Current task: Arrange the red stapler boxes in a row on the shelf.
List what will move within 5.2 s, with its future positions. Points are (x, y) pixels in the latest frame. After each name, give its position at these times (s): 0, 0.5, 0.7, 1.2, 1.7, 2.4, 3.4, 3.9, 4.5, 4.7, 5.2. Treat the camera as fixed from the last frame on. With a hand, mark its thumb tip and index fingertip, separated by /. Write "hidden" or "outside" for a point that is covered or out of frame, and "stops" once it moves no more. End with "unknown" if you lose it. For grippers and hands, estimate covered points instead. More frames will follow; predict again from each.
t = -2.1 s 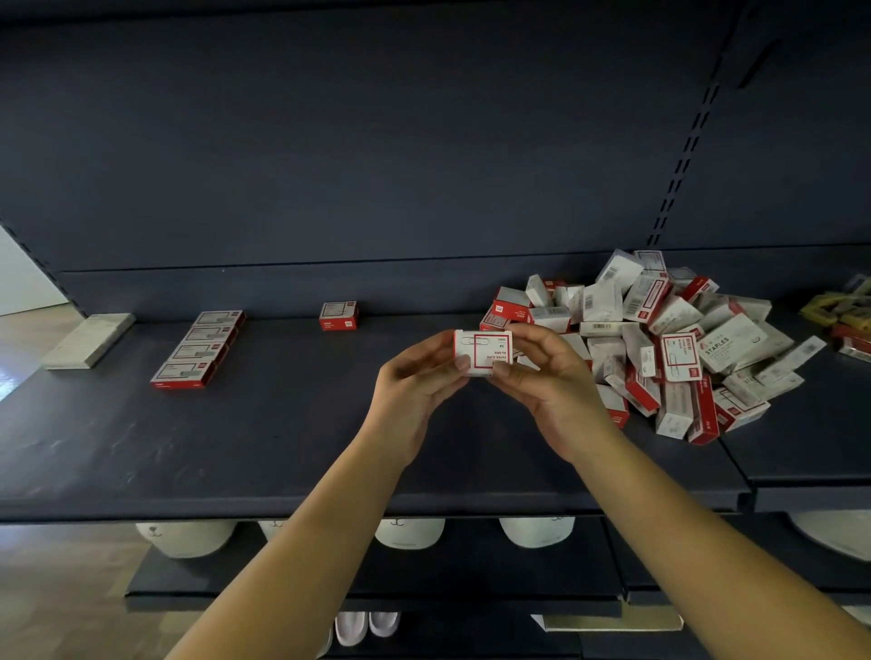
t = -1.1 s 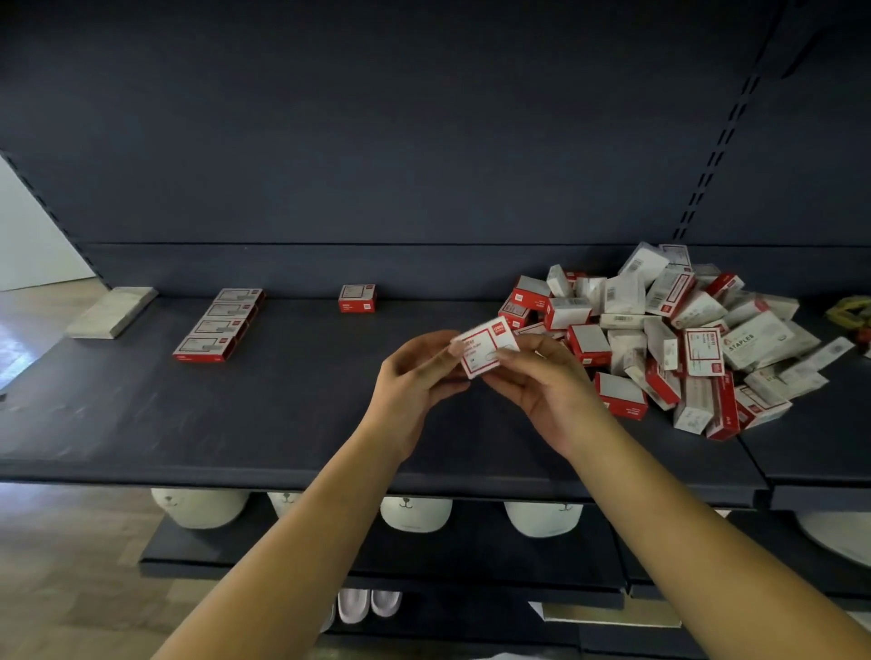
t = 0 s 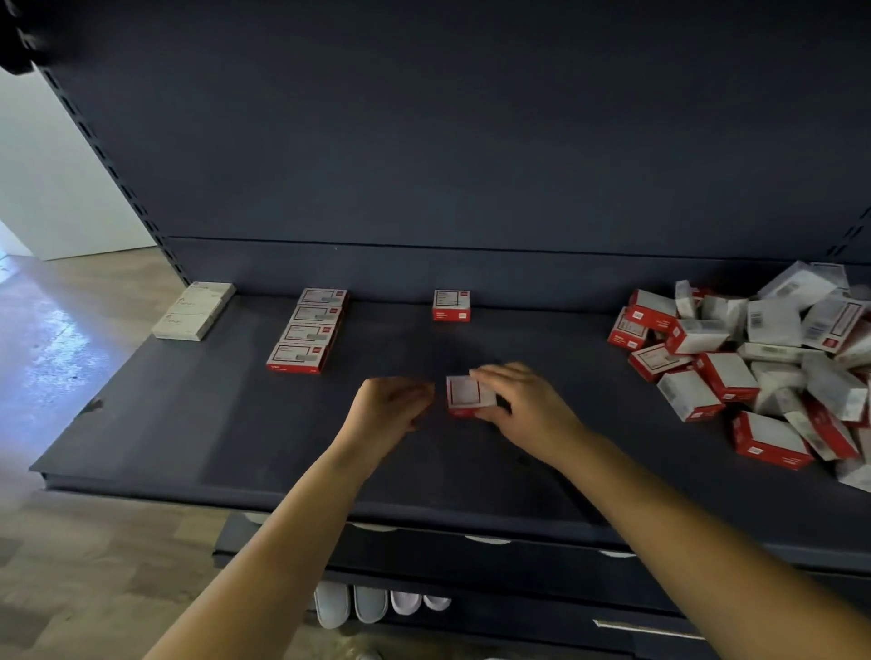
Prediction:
small red and white box: (470, 395) (453, 342) (451, 328) stops
small red and white box: (697, 336) (697, 336) (697, 336) (697, 336) (697, 336) (697, 336) (699, 331) (705, 380) (654, 384) (640, 388) (518, 371)
left hand: (426, 390)/(436, 398) (421, 368)/(418, 370) (419, 364)/(421, 362) (416, 370)/(419, 368) (435, 362)/(440, 346) (610, 393)/(609, 366) (679, 361)/(685, 346) (690, 365)/(699, 365) (639, 378)/(647, 363) (630, 404)/(626, 369) (525, 378)/(522, 366)
right hand: (473, 406)/(469, 358) (460, 347)/(459, 334) (457, 333)/(458, 322) (459, 339)/(459, 333) (468, 347)/(458, 309) (659, 397)/(647, 366) (713, 338)/(713, 294) (697, 402)/(714, 369) (671, 397)/(659, 363) (660, 376)/(653, 349) (544, 382)/(538, 348)

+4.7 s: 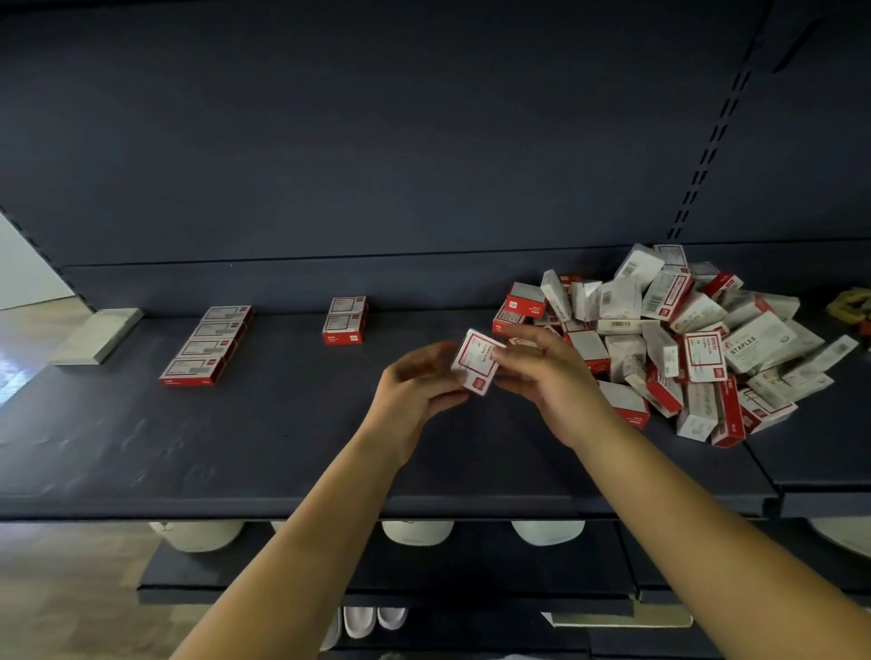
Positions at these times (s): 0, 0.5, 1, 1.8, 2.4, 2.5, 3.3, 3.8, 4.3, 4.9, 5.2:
small red and white box: (478, 362) (369, 356) (308, 345) (338, 355) (339, 348) stops
left hand: (466, 376)/(467, 347) (369, 361)/(379, 353) (302, 348)/(319, 342) (291, 376)/(296, 346) (289, 379)/(298, 351) (290, 379)/(299, 351) (315, 360)/(325, 345) (375, 369)/(387, 366) (498, 400)/(500, 401) (501, 358)/(504, 336) (504, 358)/(506, 335)
right hand: (491, 349)/(493, 327) (387, 363)/(387, 335) (311, 369)/(325, 316) (345, 367)/(346, 345) (347, 362)/(348, 347) (346, 362)/(347, 348) (345, 355)/(348, 348) (412, 381)/(407, 347) (526, 406)/(518, 379) (538, 327)/(526, 313) (541, 334)/(520, 321)

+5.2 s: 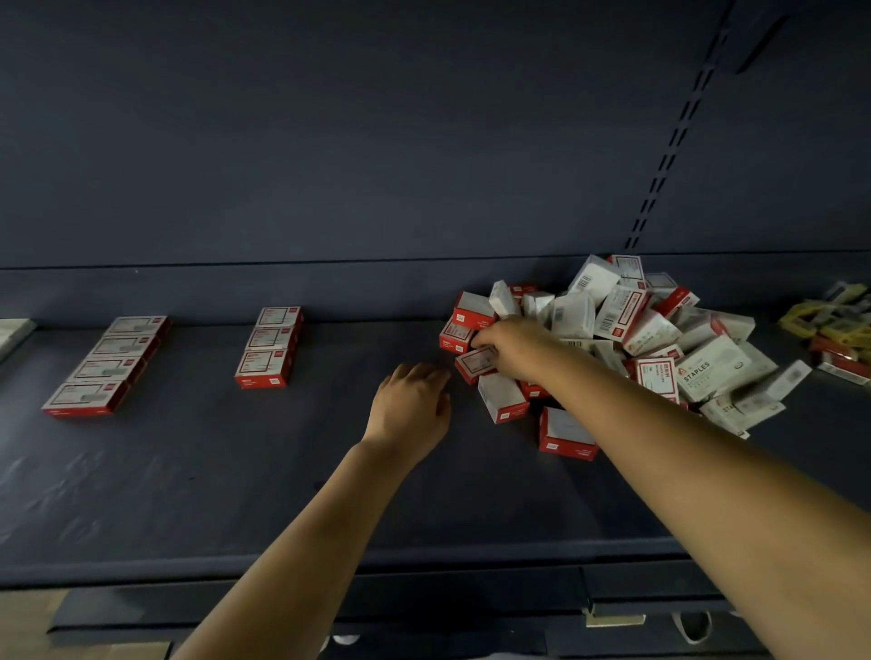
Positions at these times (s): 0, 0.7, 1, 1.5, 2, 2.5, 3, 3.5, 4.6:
long red and white staple box: (478, 362) (477, 364) (480, 361) (450, 349) (295, 375) (65, 418) (23, 437) (46, 436) (60, 426)
left hand: (447, 382)/(451, 354) (439, 392)/(443, 364) (430, 394)/(435, 364) (401, 400)/(408, 373) (243, 422)/(254, 400) (52, 443)/(75, 392) (18, 476)/(49, 417) (48, 448)/(84, 407) (58, 437)/(88, 390)
right hand: (490, 351)/(468, 336) (497, 359)/(472, 344) (496, 357)/(472, 345) (448, 365)/(457, 323) (300, 403)/(312, 359) (74, 441)/(84, 396) outside/(21, 406) (53, 436)/(91, 383) (131, 433)/(142, 397)

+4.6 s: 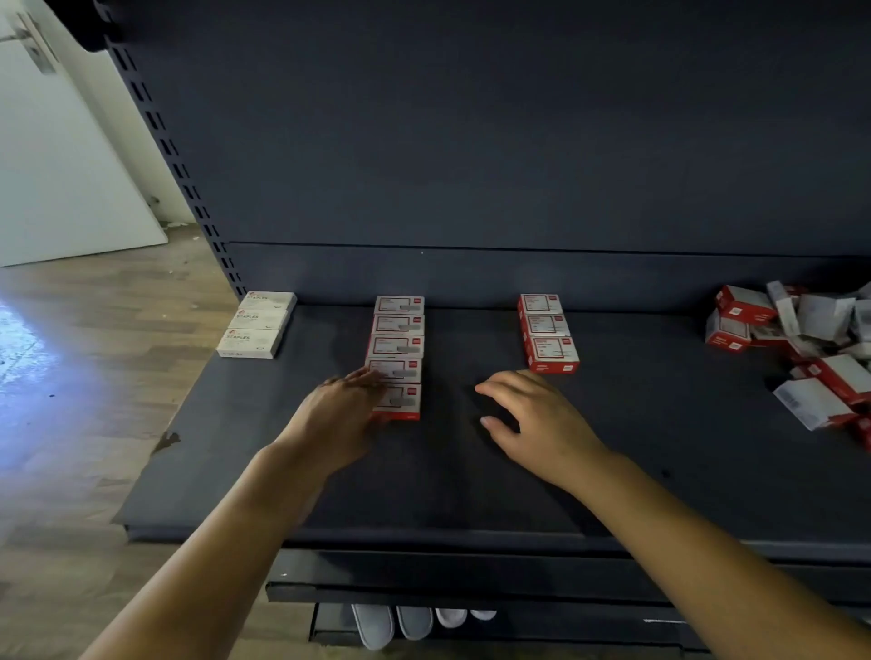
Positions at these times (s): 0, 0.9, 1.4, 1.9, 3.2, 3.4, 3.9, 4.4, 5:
white staples box: (784, 308) (784, 308) (784, 308) (776, 299) (853, 406) (851, 411) (866, 406) (824, 417) (748, 427)
left hand: (388, 410)/(398, 367) (762, 469)/(731, 446) (769, 381)/(757, 351) (730, 380)/(716, 346) (817, 396)/(814, 386) (806, 399)/(811, 392) (861, 388)/(816, 375) (772, 401)/(758, 391) (676, 403)/(669, 386)
right hand: (479, 412)/(471, 378) (758, 460)/(744, 424) (795, 354)/(782, 330) (779, 318)/(760, 268) (861, 399)/(835, 372) (870, 394)/(844, 380) (847, 388)/(833, 333) (832, 398)/(849, 411) (787, 424)/(755, 395)

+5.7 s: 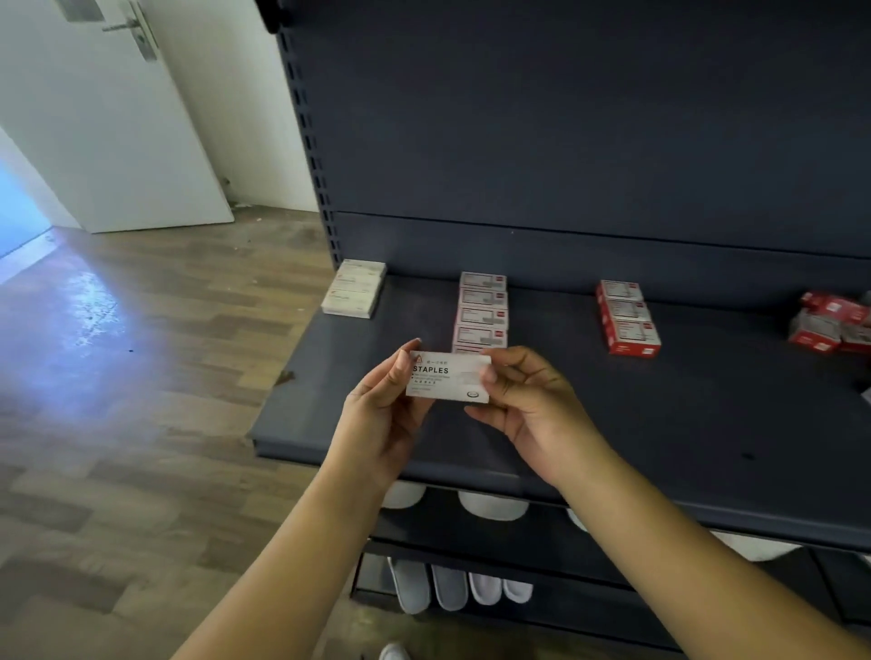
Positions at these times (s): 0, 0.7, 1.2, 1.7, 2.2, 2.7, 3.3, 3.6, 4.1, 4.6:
white staples box: (448, 376) (356, 363) (354, 341) (348, 324) stops
left hand: (410, 360)/(428, 347) (353, 375)/(363, 353) (329, 366)/(338, 356) (330, 340)/(336, 339) (316, 348)/(336, 335) (414, 365)/(418, 355) (685, 411)/(682, 394) (801, 433)/(779, 421) (859, 455)/(855, 437) (844, 429)/(854, 414)
right hand: (481, 376)/(479, 358) (362, 352)/(367, 349) (375, 342)/(373, 330) (375, 344)/(374, 331) (382, 351)/(380, 329) (442, 360)/(440, 331) (691, 393)/(680, 361) (814, 431)/(798, 401) outside outside

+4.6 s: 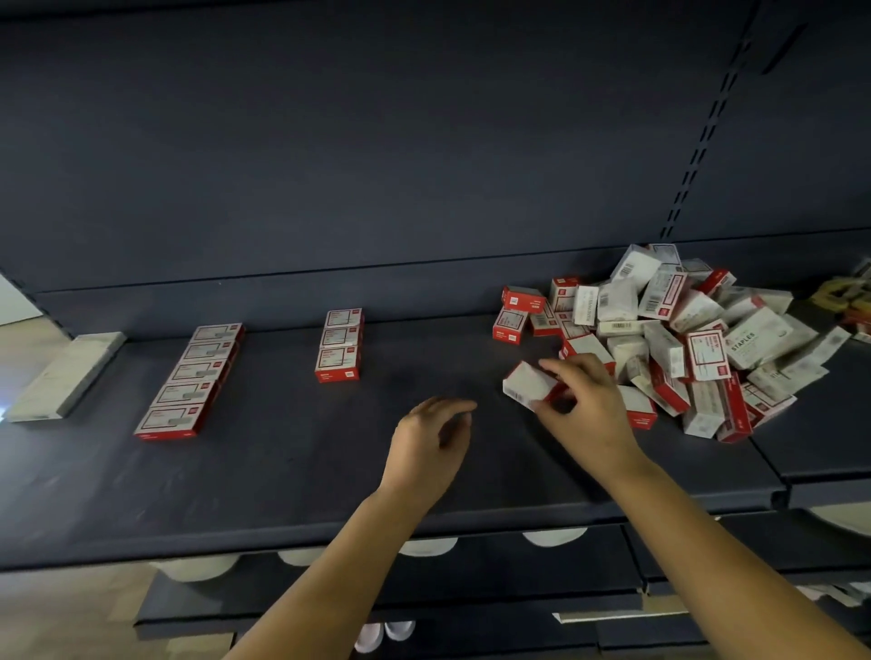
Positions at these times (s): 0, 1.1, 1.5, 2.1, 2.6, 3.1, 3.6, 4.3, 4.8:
small red and white box: (532, 386) (418, 392) (407, 392) (402, 402) (338, 420) (331, 405) (340, 384) stops
small red and white box: (588, 351) (588, 351) (588, 351) (588, 351) (588, 351) (588, 351) (588, 351) (588, 351) (568, 352)
left hand: (464, 418)/(476, 401) (400, 411)/(401, 373) (373, 394)/(395, 385) (385, 414)/(391, 395) (348, 445)/(349, 405) (334, 414)/(345, 401) (340, 393)/(349, 395) (473, 375)/(482, 364) (526, 379)/(541, 355)
right hand: (535, 405)/(540, 363) (439, 366)/(425, 368) (432, 403)/(431, 361) (425, 416)/(423, 378) (354, 426)/(342, 404) (356, 405)/(348, 368) (383, 403)/(372, 370) (512, 393)/(503, 371) (575, 377)/(552, 343)

